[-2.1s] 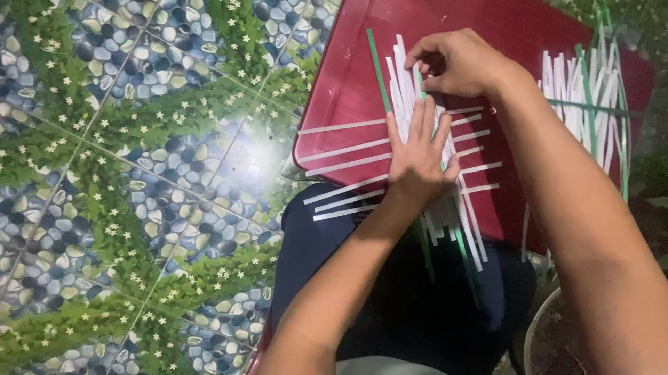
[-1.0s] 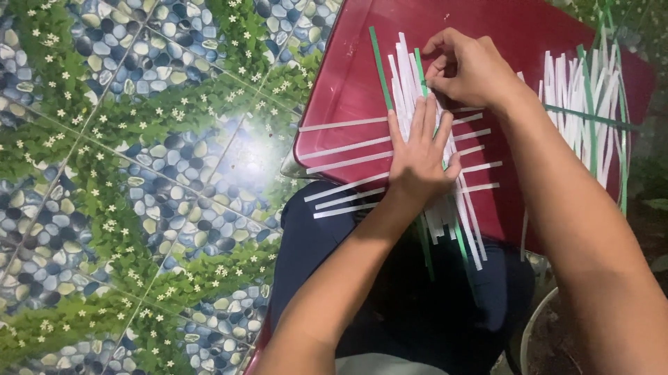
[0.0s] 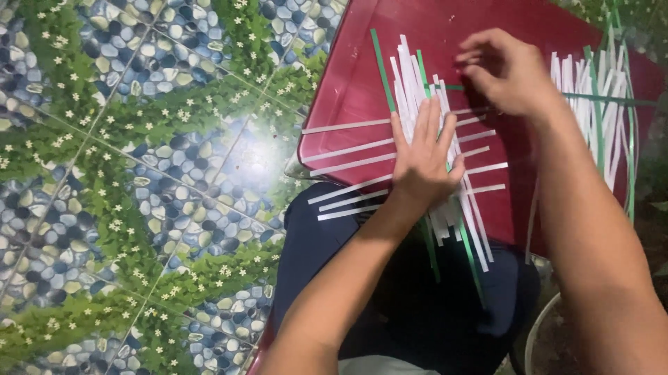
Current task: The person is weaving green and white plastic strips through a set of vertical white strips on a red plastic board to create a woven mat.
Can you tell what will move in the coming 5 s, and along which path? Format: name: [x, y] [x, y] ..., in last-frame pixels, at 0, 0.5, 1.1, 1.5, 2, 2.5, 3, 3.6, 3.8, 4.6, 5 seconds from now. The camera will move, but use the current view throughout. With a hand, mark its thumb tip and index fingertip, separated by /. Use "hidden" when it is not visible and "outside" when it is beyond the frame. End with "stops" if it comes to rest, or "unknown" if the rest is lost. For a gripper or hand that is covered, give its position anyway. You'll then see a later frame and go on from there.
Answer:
long green plastic strip: [566, 95] [533, 104] [540, 98] [545, 103] [553, 103] [550, 109] [549, 107] [545, 105] [543, 102] [544, 88] [545, 95]
right hand: [469, 69]/[463, 50] [489, 92]/[484, 86] [499, 89]/[484, 81] [499, 97]/[485, 93] [499, 96]/[491, 95] [497, 96]/[488, 98] [498, 96]/[489, 99] [498, 94]/[490, 96] [490, 93]/[480, 97] [499, 86]/[490, 77] [486, 92]/[476, 90]

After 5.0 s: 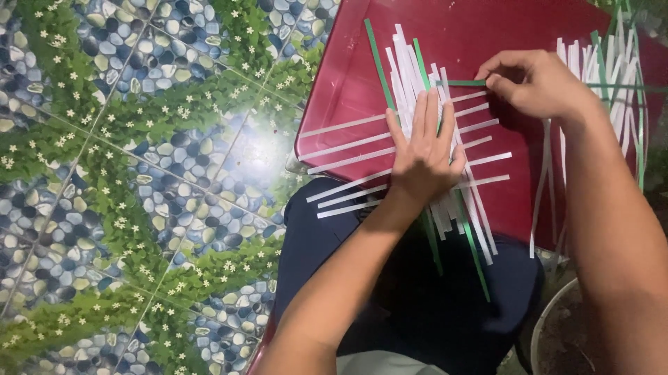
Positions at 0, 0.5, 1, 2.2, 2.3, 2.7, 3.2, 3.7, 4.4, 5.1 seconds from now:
long green plastic strip: [551, 84] [547, 91] [543, 90] [532, 102] [530, 103] [530, 96] [540, 86] [518, 74] stops
right hand: [489, 83]/[479, 80] [488, 86]/[476, 86] [487, 85]/[476, 86] [480, 91]/[472, 87] [478, 95]/[469, 88] [477, 93]/[467, 88] [463, 83]/[456, 71] [417, 79]/[405, 41] [416, 82]/[406, 43] [427, 92]/[406, 48]

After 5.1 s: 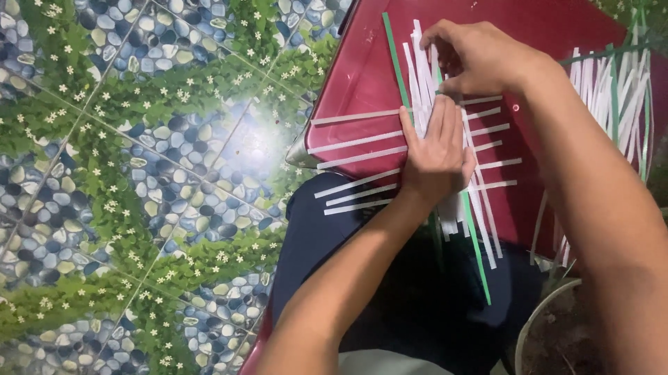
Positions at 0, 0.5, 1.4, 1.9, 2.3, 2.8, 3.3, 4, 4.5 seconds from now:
long green plastic strip: [564, 61] [564, 61] [564, 61] [564, 61] [561, 68] [563, 83] [568, 91] [553, 92] [550, 90]
right hand: [443, 91]/[426, 45] [446, 93]/[430, 44] [451, 79]/[434, 35] [483, 88]/[478, 54] [482, 84]/[480, 79] [490, 84]/[477, 76] [479, 83]/[472, 72] [476, 79]/[465, 79] [479, 82]/[467, 83]

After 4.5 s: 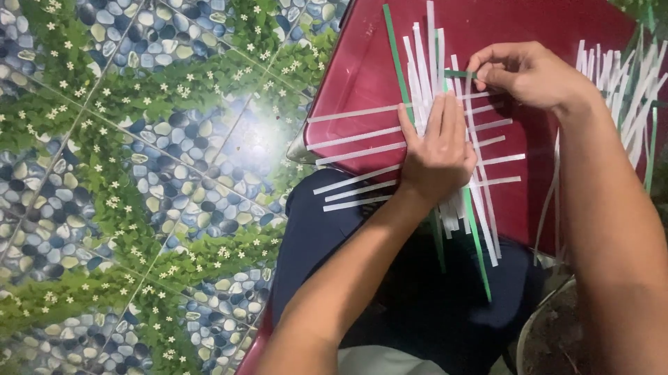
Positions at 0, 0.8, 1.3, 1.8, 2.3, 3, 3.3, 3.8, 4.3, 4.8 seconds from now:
long green plastic strip: [551, 83] [548, 84] [546, 76] [552, 73] [565, 74] [572, 70] [563, 55] [558, 53] [562, 58] [564, 58]
left hand: [459, 140]/[456, 101] [458, 141]/[457, 100] [459, 144]/[456, 101] [459, 143]/[457, 100] [460, 140]/[455, 103] [460, 142]/[457, 100] [463, 145]/[454, 84] [464, 141]/[449, 86] stops
right hand: [481, 76]/[469, 77] [482, 79]/[469, 81] [477, 81]/[466, 82] [481, 80]/[469, 77] [480, 81]/[478, 70] [478, 78]/[476, 76] [479, 75]/[472, 71] [480, 74]/[472, 70] [474, 97]/[468, 72] [468, 96]/[458, 66]

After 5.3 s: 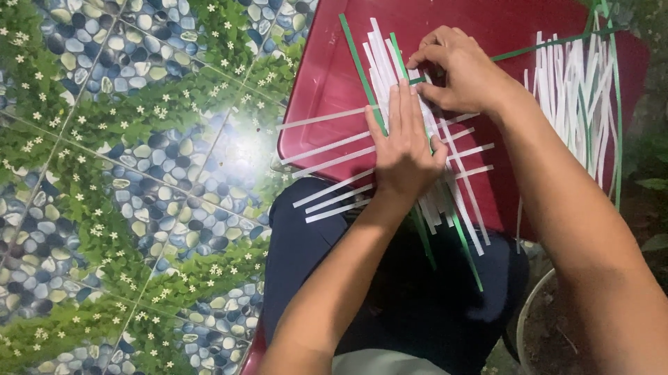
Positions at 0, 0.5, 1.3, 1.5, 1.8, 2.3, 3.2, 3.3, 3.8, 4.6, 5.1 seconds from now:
long green plastic strip: [509, 54] [509, 56] [508, 55] [506, 52] [504, 50] [500, 44] [499, 47] [499, 47] [500, 47] [503, 51] [506, 59]
right hand: [420, 89]/[411, 65] [421, 91]/[412, 72] [419, 83]/[415, 79] [421, 82]/[416, 76] [418, 80]/[416, 76] [417, 79]/[419, 79] [417, 77]/[418, 77] [417, 77]/[418, 76] [416, 75]/[414, 71] [428, 75]/[416, 72] [428, 77]/[413, 69]

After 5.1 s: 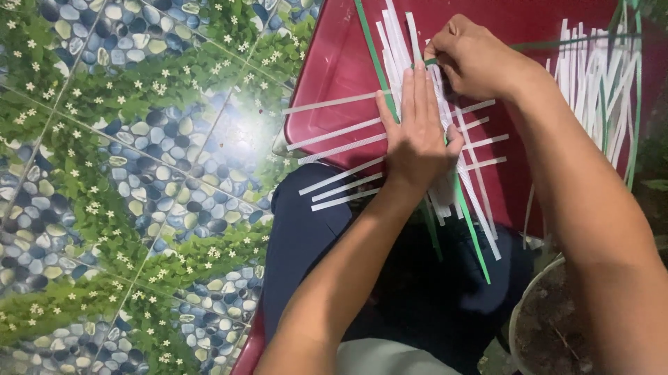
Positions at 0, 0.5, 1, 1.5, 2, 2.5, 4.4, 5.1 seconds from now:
long green plastic strip: [530, 46] [533, 49] [532, 46] [529, 38] [524, 31] [522, 35] hidden [589, 220]
right hand: [445, 63]/[429, 53] [439, 60]/[433, 56] [441, 59]/[432, 60] [442, 63]/[430, 62] [434, 71]/[430, 61] [439, 85]/[431, 64] outside [498, 125]/[486, 103]

